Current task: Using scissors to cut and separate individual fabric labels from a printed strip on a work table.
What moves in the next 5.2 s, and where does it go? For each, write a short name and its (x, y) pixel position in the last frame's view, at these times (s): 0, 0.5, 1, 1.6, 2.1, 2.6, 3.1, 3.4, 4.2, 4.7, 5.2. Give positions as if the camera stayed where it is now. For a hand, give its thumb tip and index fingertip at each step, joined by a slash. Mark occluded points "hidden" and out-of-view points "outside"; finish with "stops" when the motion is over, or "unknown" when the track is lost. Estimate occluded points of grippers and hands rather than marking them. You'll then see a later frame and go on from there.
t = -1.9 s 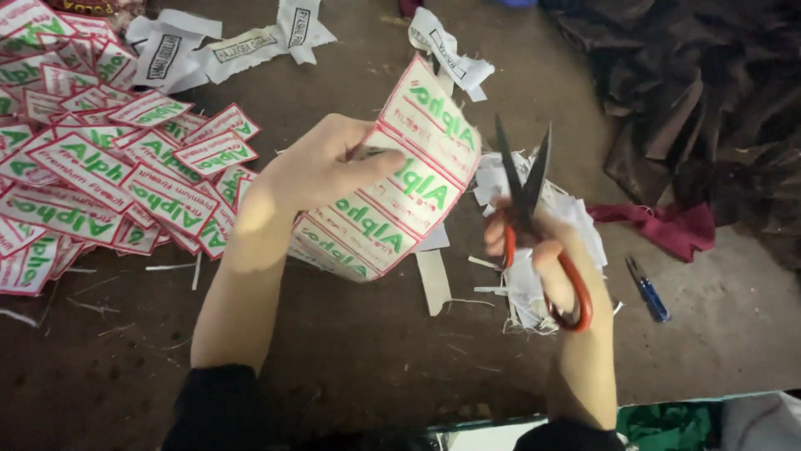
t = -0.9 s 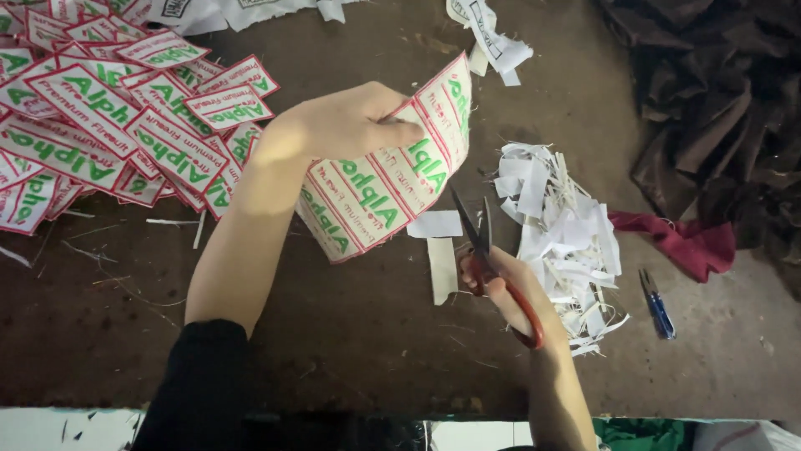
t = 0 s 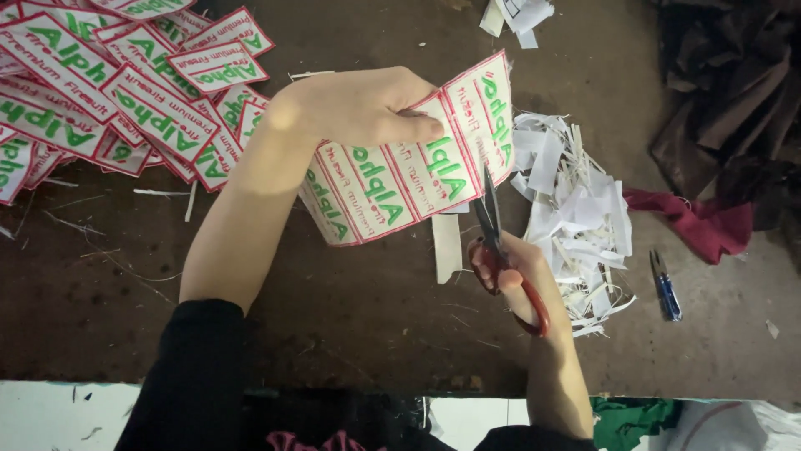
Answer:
strip of printed Alpha labels: (407, 169) (409, 171) (410, 172) (411, 168) (414, 164) (410, 177) (412, 180) (403, 187) (406, 184) (410, 180) (413, 186)
left hand: (441, 131)/(401, 131) (443, 133)/(406, 136) (444, 132)/(401, 130) (446, 129)/(406, 128) (450, 124)/(425, 134) (451, 137)/(411, 136) (451, 142)/(410, 138) (449, 141)/(405, 132) (447, 142)/(412, 142) (449, 148)/(411, 139) (452, 160)/(416, 153)
right hand: (516, 282)/(481, 273) (511, 280)/(481, 270) (511, 281)/(485, 272) (497, 273)/(485, 264) (488, 271)/(503, 238) (518, 288)/(461, 240) (517, 287)/(465, 259) (510, 285)/(469, 265) (515, 288)/(467, 268) (506, 288)/(467, 260) (504, 287)/(460, 256)

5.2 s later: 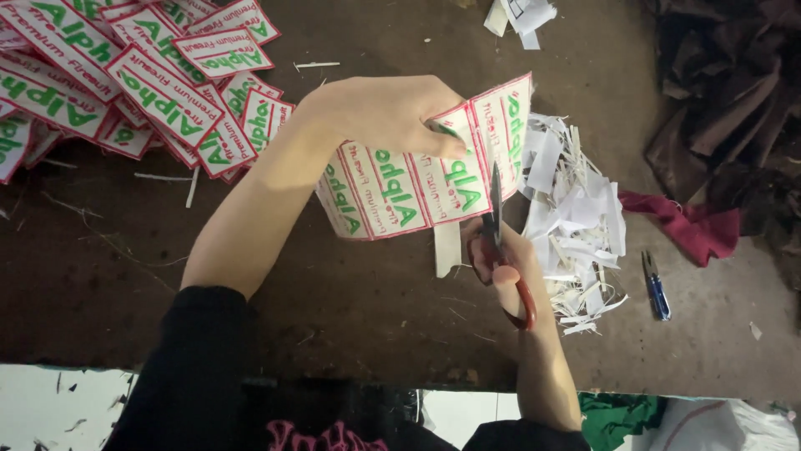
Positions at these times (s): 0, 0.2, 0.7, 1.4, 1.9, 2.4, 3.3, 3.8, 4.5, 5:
strip of printed Alpha labels: (423, 178) (423, 180) (426, 183) (417, 179) (417, 181) (421, 182) (421, 193) (424, 204) (421, 208) (426, 212)
single Alpha label: hidden hidden hidden hidden hidden hidden (510, 140) (523, 155) hidden hidden
left hand: (461, 153)/(427, 145) (461, 154)/(428, 147) (463, 161)/(436, 152) (456, 149)/(424, 124) (459, 155)/(429, 139) (460, 158)/(437, 151) (468, 146)/(430, 134) (475, 158)/(438, 146) (489, 163)/(509, 125) (488, 174)/(519, 153)
right hand: (512, 277)/(465, 249) (508, 275)/(470, 262) (505, 273)/(474, 257) (489, 256)/(473, 266) (500, 259)/(476, 258) (496, 260)/(483, 269) (497, 255)/(485, 269) (503, 258)/(487, 267) (502, 248)/(496, 269) (515, 258)/(493, 274)

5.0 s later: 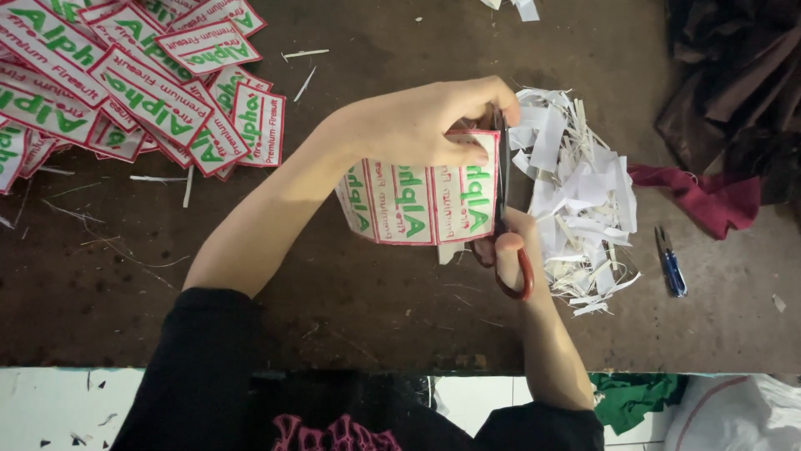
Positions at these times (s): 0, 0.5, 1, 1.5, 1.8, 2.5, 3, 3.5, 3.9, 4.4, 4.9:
red-handled scissors: (502, 213) (504, 208) (520, 182) (615, 173) (557, 176) (496, 221) (498, 218) (497, 217) (495, 214) (496, 212) (501, 212)
strip of printed Alpha labels: (418, 198) (415, 201) (423, 188) (462, 187) (440, 148) (410, 119) (429, 145) (439, 154) (437, 155) (437, 162) (442, 173)
left hand: (481, 154)/(512, 130) (478, 161)/(497, 136) (475, 133)/(502, 93) (480, 183)/(463, 177) (437, 124)/(415, 127) (435, 87)/(417, 95) (451, 113)/(459, 117) (459, 124)/(432, 129) (455, 122)/(423, 120) (460, 128)/(428, 120) (467, 142)/(438, 135)
right hand: (511, 240)/(493, 258) (520, 241)/(496, 266) (490, 192)/(473, 220) (567, 165)/(564, 163) (525, 174)/(500, 202) (516, 248)/(479, 252) (519, 253)/(484, 254) (521, 249)/(489, 259) (511, 247)/(489, 259) stops

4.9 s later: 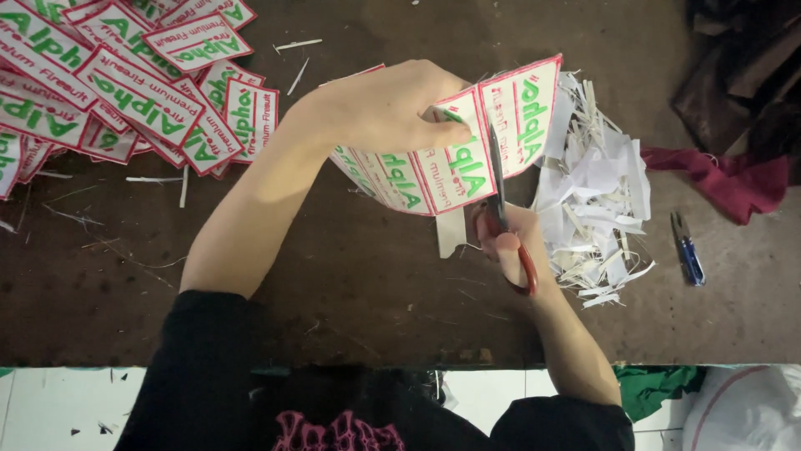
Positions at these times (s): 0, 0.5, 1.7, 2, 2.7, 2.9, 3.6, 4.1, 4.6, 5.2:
red-handled scissors: (499, 204) (500, 206) (495, 203) (501, 206) (509, 208) (510, 203) (507, 201) (504, 200) (525, 179) (500, 192)
strip of printed Alpha labels: (434, 165) (434, 179) (427, 180) (426, 181) (429, 198) (434, 197) (431, 203) (428, 204) (401, 192) (369, 178)
single Alpha label: hidden hidden (514, 132) (523, 125) (532, 144) (531, 141) hidden hidden (449, 173) (449, 173)
left hand: (460, 131)/(428, 125) (461, 146)/(429, 130) (464, 152)/(415, 129) (474, 132)/(424, 119) (491, 140)/(439, 147) (493, 141)/(443, 157) (487, 156)/(439, 156) (484, 157)/(441, 158) unknown
right hand: (511, 243)/(494, 252) (508, 238)/(489, 248) (510, 235)/(490, 245) (512, 231)/(490, 242) (513, 232)/(489, 246) (517, 232)/(490, 249) (506, 217)/(486, 242) (485, 213)/(493, 245) (523, 177)/(508, 222) (483, 199)/(515, 207)

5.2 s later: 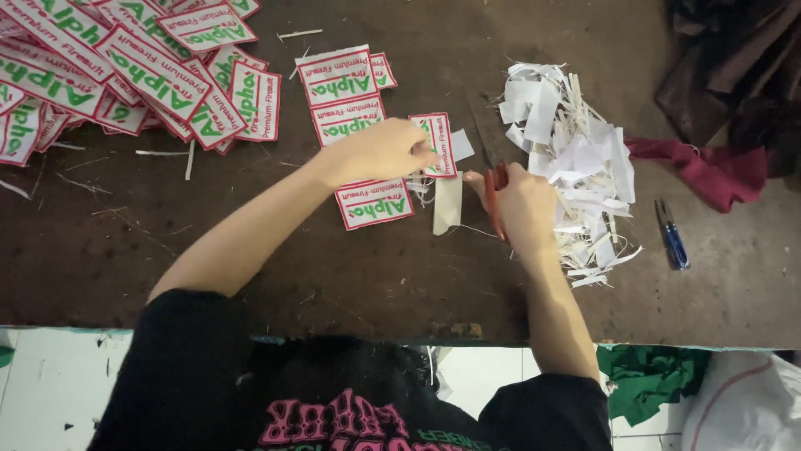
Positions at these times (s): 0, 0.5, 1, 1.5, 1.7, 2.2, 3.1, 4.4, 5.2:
red-handled scissors: (491, 173) (508, 171) (507, 173) (530, 168) (546, 156) (557, 148) (566, 220) (561, 262) (552, 266)
single Alpha label: (382, 70) (382, 70) (382, 70) (382, 70) (380, 71) (377, 72) (489, 152) (482, 191) (483, 227)
left hand: (437, 162)/(423, 156) (487, 172)/(512, 133) (519, 204)/(541, 137) (511, 189)/(514, 140) (417, 103)/(402, 58) (375, 68)/(375, 63) (502, 160)/(517, 172) (497, 222)/(512, 228) (501, 235)/(485, 259)
right hand: (475, 179)/(505, 188) (467, 171)/(519, 144) (475, 175)/(527, 131) (491, 174)/(557, 141) (519, 160)/(554, 127) (549, 143)/(541, 139) (522, 270)/(582, 185) (522, 335)/(575, 236) (514, 337)/(565, 236)

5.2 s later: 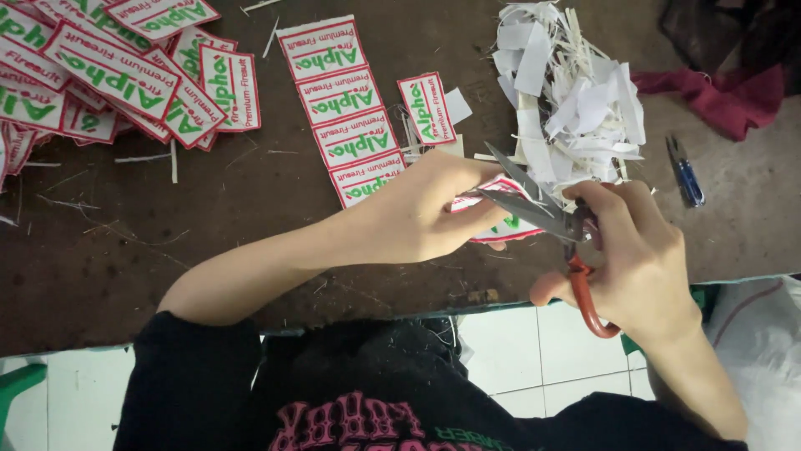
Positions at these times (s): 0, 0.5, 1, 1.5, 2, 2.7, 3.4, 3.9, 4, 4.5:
red-handled scissors: (566, 227) (570, 220) (565, 224) (588, 222) (569, 227) (551, 213) (611, 174) (545, 208) (551, 209) (584, 208)
single Alpha label: (498, 210) (507, 211) (502, 221) (497, 226) (503, 217) (484, 248) (525, 204) (496, 133) (495, 134) (463, 125)
left hand: (511, 206)/(496, 232) (517, 188)/(513, 213) (502, 196)/(519, 213) (518, 200)/(511, 218) (508, 197)/(526, 209) (512, 244)/(522, 151) (527, 204)/(551, 107) (498, 150)/(535, 131) (506, 139)/(542, 131) (518, 174)/(523, 172)
right hand: (533, 304)/(577, 192) (529, 282)/(576, 202) (537, 304)/(573, 188) (558, 295)/(587, 198) (535, 298)/(579, 194) (526, 214)/(523, 177) (566, 180)/(577, 139) (504, 240)/(550, 176) (517, 239)/(558, 183) (534, 259)/(614, 157)

